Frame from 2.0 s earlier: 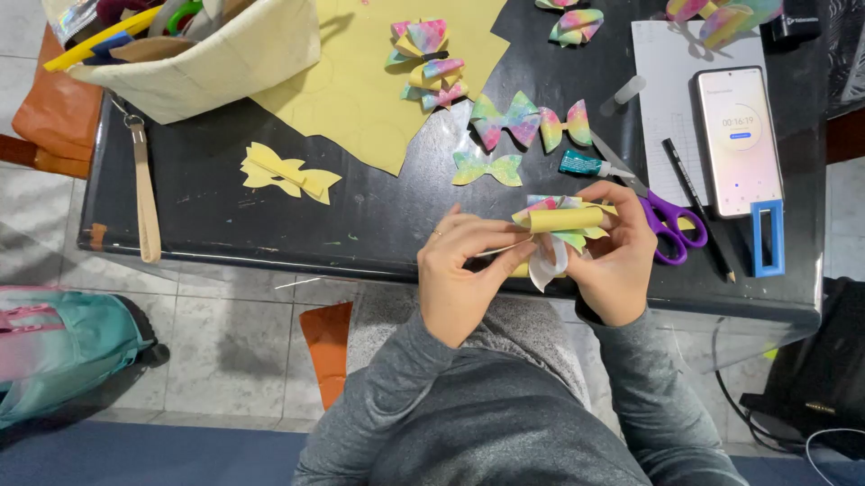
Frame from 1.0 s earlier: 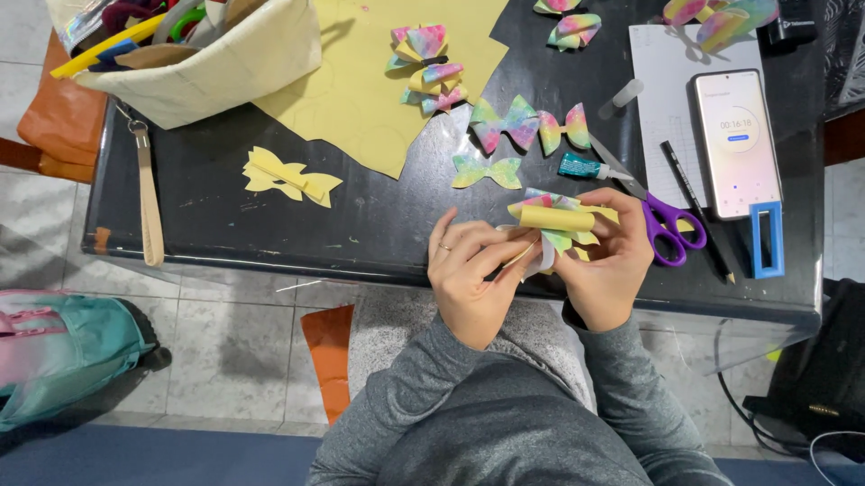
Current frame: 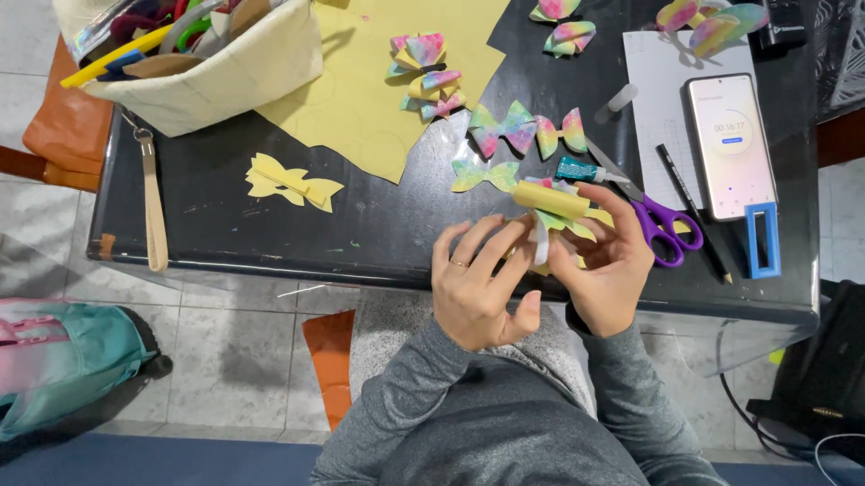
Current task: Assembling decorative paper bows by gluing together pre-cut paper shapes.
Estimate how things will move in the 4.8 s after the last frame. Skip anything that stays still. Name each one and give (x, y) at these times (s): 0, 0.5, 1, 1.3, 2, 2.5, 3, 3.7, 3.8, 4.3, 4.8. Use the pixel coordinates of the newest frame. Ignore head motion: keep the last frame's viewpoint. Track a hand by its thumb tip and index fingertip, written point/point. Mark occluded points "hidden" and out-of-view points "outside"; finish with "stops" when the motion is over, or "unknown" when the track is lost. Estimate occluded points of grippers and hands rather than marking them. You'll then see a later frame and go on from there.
left hand: (542, 293)/(536, 246) (544, 301)/(530, 242) (553, 254)/(535, 238) (526, 231)/(515, 213) (535, 236)/(530, 215) (542, 239)/(534, 223) (539, 240)/(536, 222) (550, 243)/(544, 216) (551, 245)/(546, 217) (556, 234)/(546, 202) (540, 228)/(533, 198)
right hand: (541, 235)/(581, 184) (536, 248)/(575, 186) (542, 230)/(575, 177) (548, 222)/(595, 151) (543, 230)/(591, 196) (555, 223)/(564, 207) (550, 234)/(562, 214) (557, 239)/(568, 221) (556, 240)/(567, 222) (565, 246)/(568, 218) (555, 219)/(563, 206)

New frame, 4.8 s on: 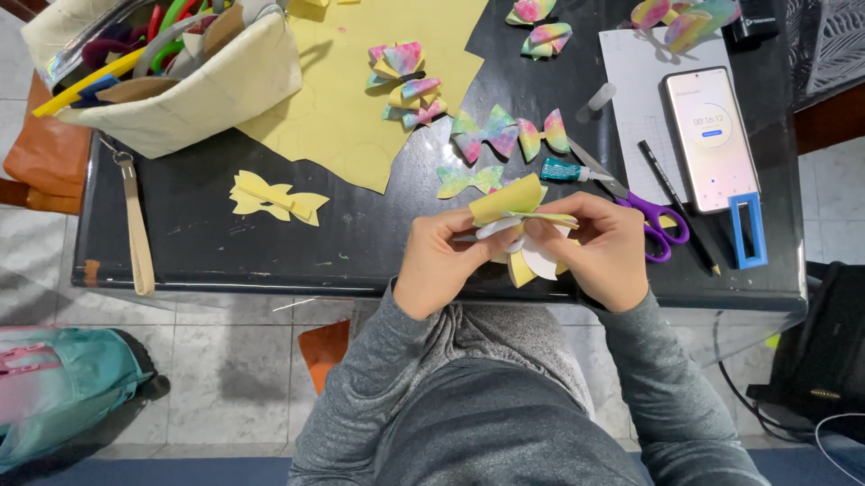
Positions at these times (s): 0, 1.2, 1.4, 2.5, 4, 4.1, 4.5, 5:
purple-handled scissors: (645, 212) (645, 212) (645, 212) (703, 273) (574, 281) (574, 281) (575, 280) (574, 274)
left hand: (515, 235)/(508, 206) (531, 252)/(526, 228) (532, 252)/(528, 229) (513, 239)/(514, 229) (547, 249)/(538, 228) stops
right hand: (529, 225)/(537, 212) (537, 234)/(554, 223) (544, 228)/(560, 219) (682, 331)/(679, 275) (557, 346)/(570, 321) (557, 345)/(570, 321) (554, 342)/(567, 320) (551, 337)/(566, 318)

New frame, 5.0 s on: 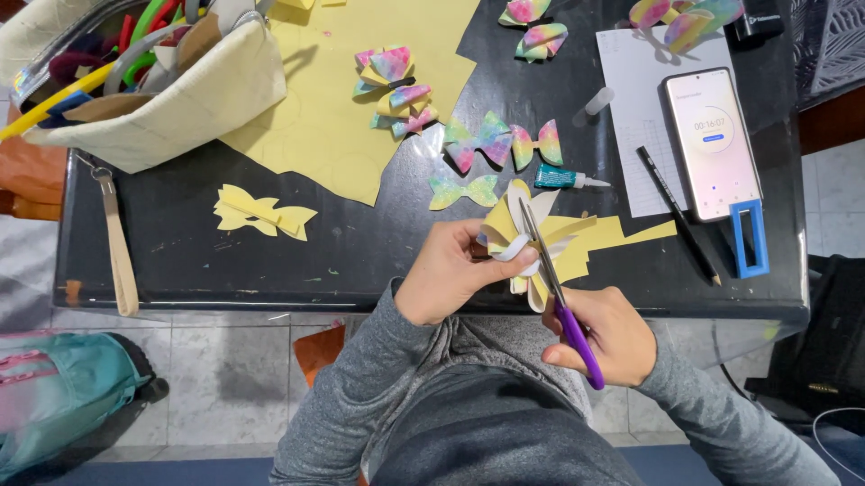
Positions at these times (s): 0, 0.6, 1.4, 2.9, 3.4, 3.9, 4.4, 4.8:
layered yellow and rainbow bow with white hair tie: (522, 243) (520, 242) (481, 278) (488, 290) (490, 284) (485, 279) (479, 278) (454, 301)
purple-handled scissors: (558, 300) (558, 299) (633, 264) (623, 279) stops
left hand: (534, 259)/(526, 240) (532, 256)/(524, 238) (487, 293)/(489, 272) (502, 313)/(493, 292) (503, 302)/(496, 284) (502, 297)/(499, 268) (498, 297)/(494, 271) (444, 293)/(444, 284)
right hand: (538, 356)/(555, 334) (535, 353)/(555, 333) (685, 273)/(669, 239) (503, 299)/(549, 252) (501, 290)/(538, 241) (513, 293)/(513, 274) (498, 282)/(503, 281) (556, 188)/(570, 175)

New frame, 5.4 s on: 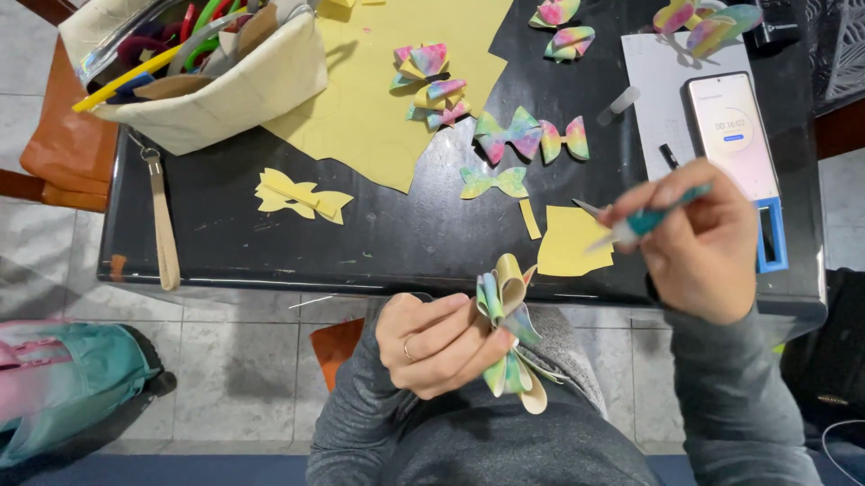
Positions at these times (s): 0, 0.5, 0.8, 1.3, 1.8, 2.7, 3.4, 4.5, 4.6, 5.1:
layered yellow and rainbow bow with white hair tie: (510, 328) (509, 345) (503, 338) (505, 335) (510, 337) (519, 335) (520, 336) (525, 337) (525, 340) (518, 337)
teal glue tube: (646, 220) (595, 308) (594, 283) (600, 324) (598, 337) (615, 350) (626, 347) (625, 341) (626, 338) (633, 289)
left hand: (490, 328)/(507, 335) (491, 345)/(510, 356) (491, 346)/(502, 346) (486, 343)/(504, 344) (489, 338)/(510, 348) (498, 334)/(517, 347) (498, 333)/(519, 342) (498, 338)/(524, 346) (499, 341)/(525, 349) (520, 340)/(508, 334)
right hand: (658, 205)/(661, 206) (622, 302)/(612, 289) (620, 269)/(605, 269) (587, 330)/(588, 321) (580, 345)/(581, 332) (580, 347)/(590, 343) (597, 346)/(608, 337) (607, 345)/(606, 331) (610, 338)/(604, 327) (639, 294)/(628, 280)

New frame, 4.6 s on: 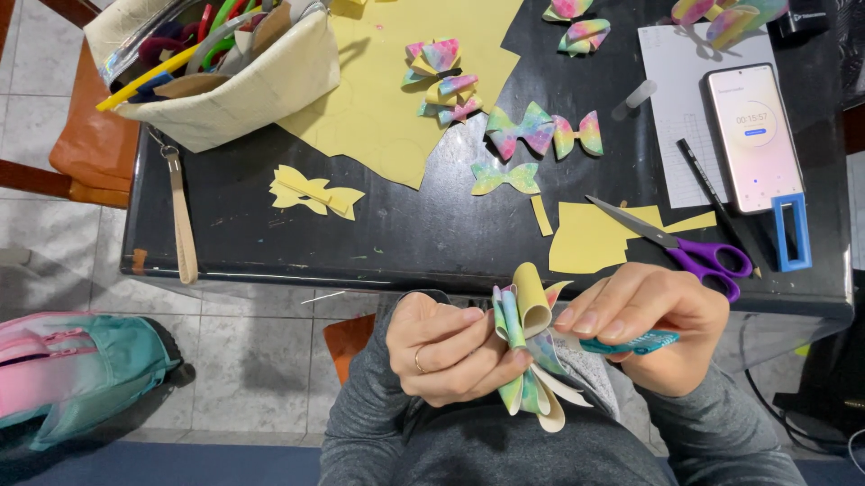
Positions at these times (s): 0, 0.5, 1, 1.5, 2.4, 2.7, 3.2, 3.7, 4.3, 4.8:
layered yellow and rainbow bow with white hair tie: (527, 346) (521, 342) (512, 269) (510, 267) (516, 268) (517, 269) (513, 268) (514, 281) (507, 261) (503, 246)
teal glue tube: (626, 344) (634, 296) (618, 189) (574, 209) (565, 209) stops
left hand: (501, 346)/(527, 355) (523, 346)/(510, 339) (519, 280)/(514, 262) (512, 275)/(513, 255) (522, 274)/(514, 255) (527, 272)/(521, 253) (524, 273)/(522, 253) (524, 287)/(519, 269) (518, 267)/(517, 251) (506, 247)/(497, 224)
right hand: (611, 344)/(606, 334) (641, 301)/(630, 287) (622, 187)/(621, 168) (575, 200)/(570, 184) (542, 282)/(537, 245) (538, 278)/(539, 248) (537, 280)/(539, 263) (539, 293)/(540, 282) (547, 287)/(568, 229) (547, 212)/(553, 190)

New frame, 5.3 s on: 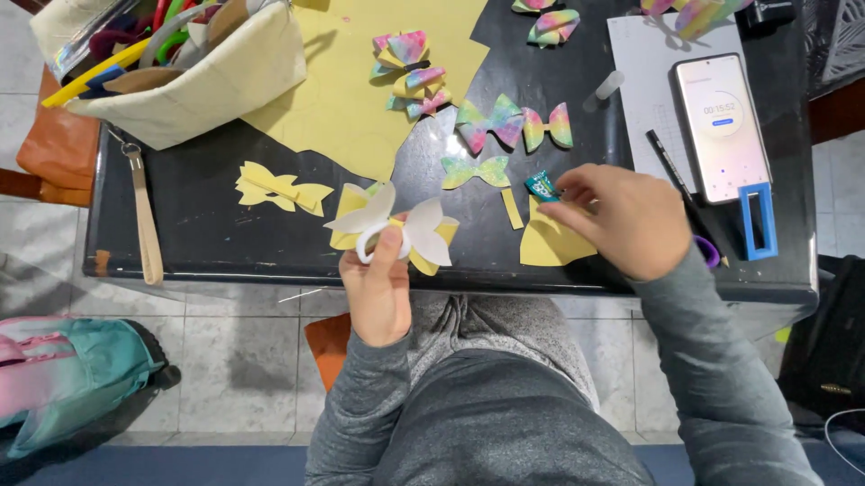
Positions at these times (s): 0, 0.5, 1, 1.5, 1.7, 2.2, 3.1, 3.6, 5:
layered yellow and rainbow bow with white hair tie: (392, 228) (395, 231) (393, 232) (391, 234) (396, 239) (395, 246) (392, 250) (398, 240) (407, 218)
teal glue tube: (543, 188) (675, 56) (632, 63) stops
flat green pastel bow cutout: (476, 171) (476, 171) (476, 171) (476, 171) (476, 171) (476, 171) (465, 181) (451, 204) (463, 206)
left hand: (392, 233)/(397, 225) (392, 238)/(391, 216) (390, 238)/(385, 216) (390, 240)/(386, 222) (394, 245)/(396, 232) (400, 252)/(394, 226) (398, 253)/(399, 236) (402, 249)/(395, 221) (413, 222)/(400, 197)
right hand: (542, 209)/(563, 192) (670, 64)/(688, 47) (629, 68)/(649, 56) (664, 70)/(712, 18) (658, 178)/(685, 145) (499, 254)/(494, 232) (462, 225)/(452, 188) (459, 246)/(437, 213) (525, 255)/(528, 269)

